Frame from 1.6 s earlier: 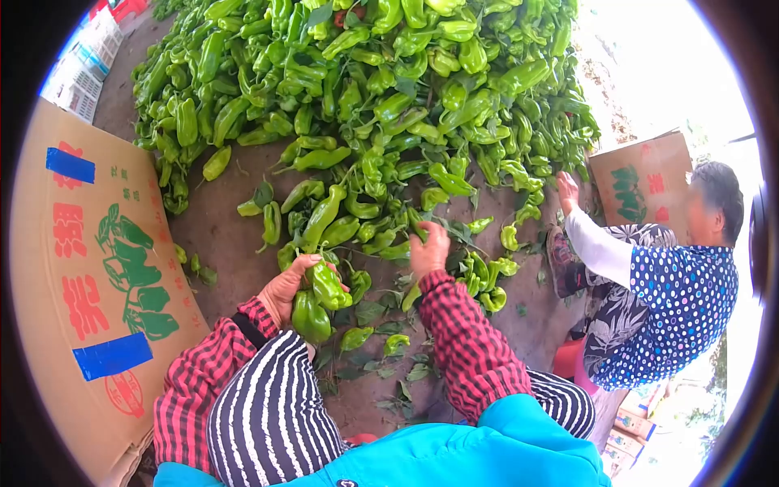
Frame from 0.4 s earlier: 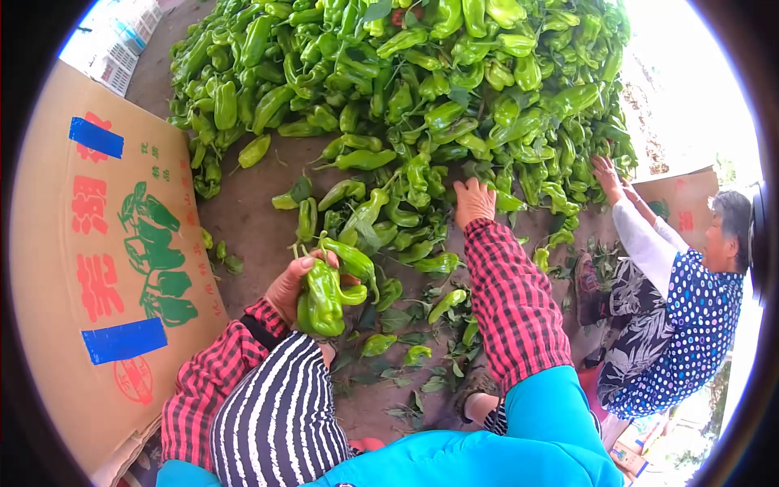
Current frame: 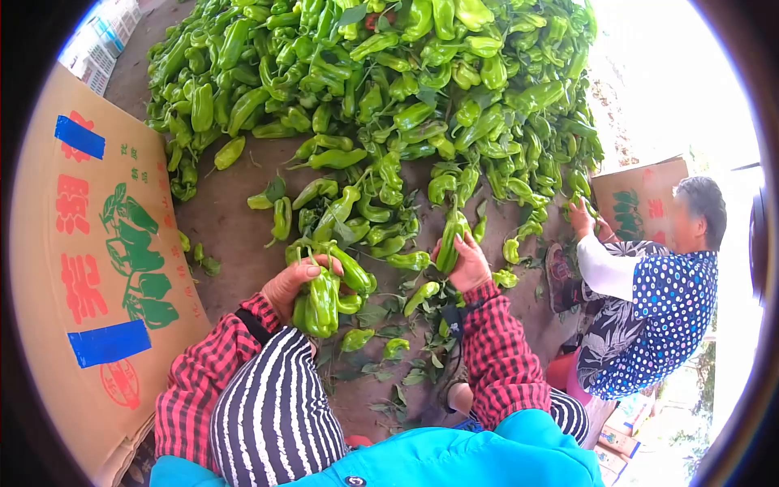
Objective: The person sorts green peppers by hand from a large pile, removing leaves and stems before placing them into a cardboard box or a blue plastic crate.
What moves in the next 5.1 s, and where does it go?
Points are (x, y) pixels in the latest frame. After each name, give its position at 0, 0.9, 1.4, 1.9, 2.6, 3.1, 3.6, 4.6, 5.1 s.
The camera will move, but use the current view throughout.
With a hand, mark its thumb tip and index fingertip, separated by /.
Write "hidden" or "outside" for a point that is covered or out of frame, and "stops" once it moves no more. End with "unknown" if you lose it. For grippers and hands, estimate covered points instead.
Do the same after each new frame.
bunch of long green peppers: (327, 293) (340, 319) (338, 298) (324, 292) (312, 283) (228, 323) hidden hidden hidden
long green pepper: (452, 241) (328, 316) (303, 298) (292, 296) (280, 283) (173, 317) hidden hidden hidden
bunch of short green peppers: hidden hidden hidden (458, 187) (486, 266) (538, 326) (548, 410) outside (634, 475)
leafy pepper sprig: hidden hidden hidden hidden hidden hidden hidden outside (534, 439)
left hand: (318, 267)/(340, 271) (332, 282)/(358, 274) (303, 266)/(337, 251) (286, 262)/(318, 247) (268, 252)/(298, 235) (114, 277)/(155, 227) unknown
right hand: (459, 234)/(452, 226) (356, 287)/(358, 249) (401, 219)/(401, 203) (467, 173)/(479, 168) (496, 246)/(478, 227) (558, 303)/(538, 278) (569, 370)/(542, 376) outside (660, 442)/(656, 451)

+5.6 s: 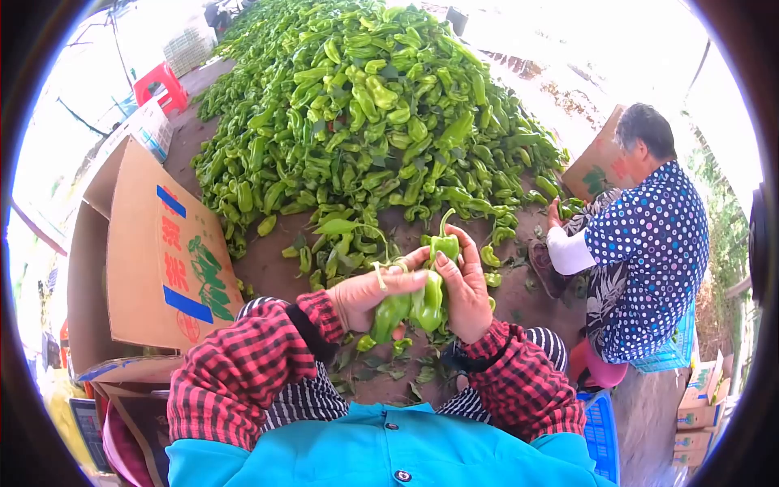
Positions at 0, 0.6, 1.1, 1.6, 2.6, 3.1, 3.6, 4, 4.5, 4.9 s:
bunch of short green peppers: (417, 292) (398, 279) (386, 251) (362, 256) (353, 286) (371, 293) (398, 314) (381, 331) (332, 341) (345, 343)
wrinkled pale green pepper: hidden hidden hidden hidden (377, 261) (385, 264) (385, 272) (417, 281) (587, 301) (569, 383)
left hand: (419, 260)/(439, 258) (408, 260)/(421, 256) (393, 286)/(387, 263) (377, 238)/(382, 241) (339, 290)/(365, 268) (371, 290)/(380, 274) (410, 327)/(405, 292) (386, 347)/(391, 308) (326, 356)/(340, 304) (333, 349)/(350, 302)
right hand: (444, 257)/(446, 227) (424, 264)/(417, 246) (405, 276)/(409, 264) (437, 298)/(433, 276) (427, 239)/(407, 252) (421, 267)/(396, 268) (428, 282)/(403, 266) (448, 283)/(439, 260) (606, 305)/(605, 295) (588, 387)/(600, 374)

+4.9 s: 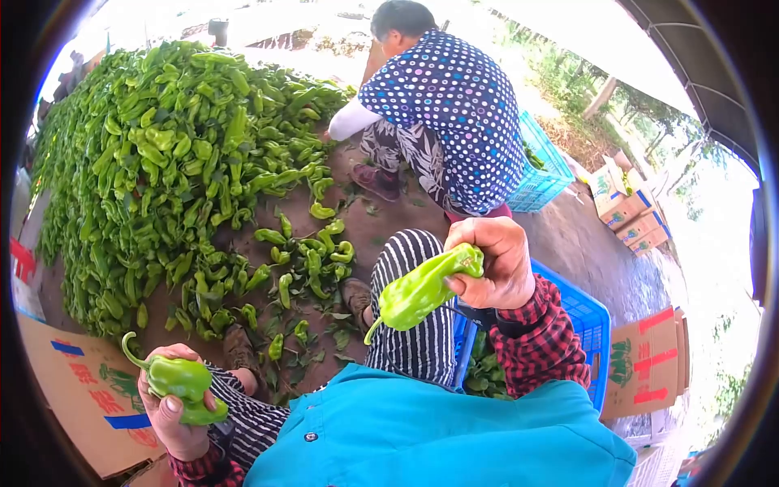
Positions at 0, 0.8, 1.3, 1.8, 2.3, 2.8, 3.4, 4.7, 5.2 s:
bunch of short green peppers: (185, 387) (177, 374) (149, 414) hidden hidden hidden hidden hidden hidden
wrinkled pale green pepper: (426, 287) (519, 325) hidden hidden hidden hidden hidden hidden hidden
slender green pepper: hidden hidden hidden hidden hidden hidden (215, 328) (207, 316) (206, 292)
short light green pepper: hidden hidden hidden hidden hidden hidden hidden (264, 221) (238, 248)
loose leaves and pepper scraps: (294, 351) (294, 351) (294, 351) (294, 351) (294, 351) (294, 351) (285, 344) (285, 275) (285, 275)
left hand: (170, 399)/(172, 349) (152, 372)/(165, 329) (112, 386)/(122, 370) unknown
right hand: (445, 280)/(449, 260) (525, 265)/(536, 249) (264, 276)/(249, 225) (198, 269)/(195, 260) (200, 217)/(203, 218) (266, 285)/(260, 269) (287, 375)/(268, 366) (273, 228)/(273, 218) (242, 266)/(248, 263)

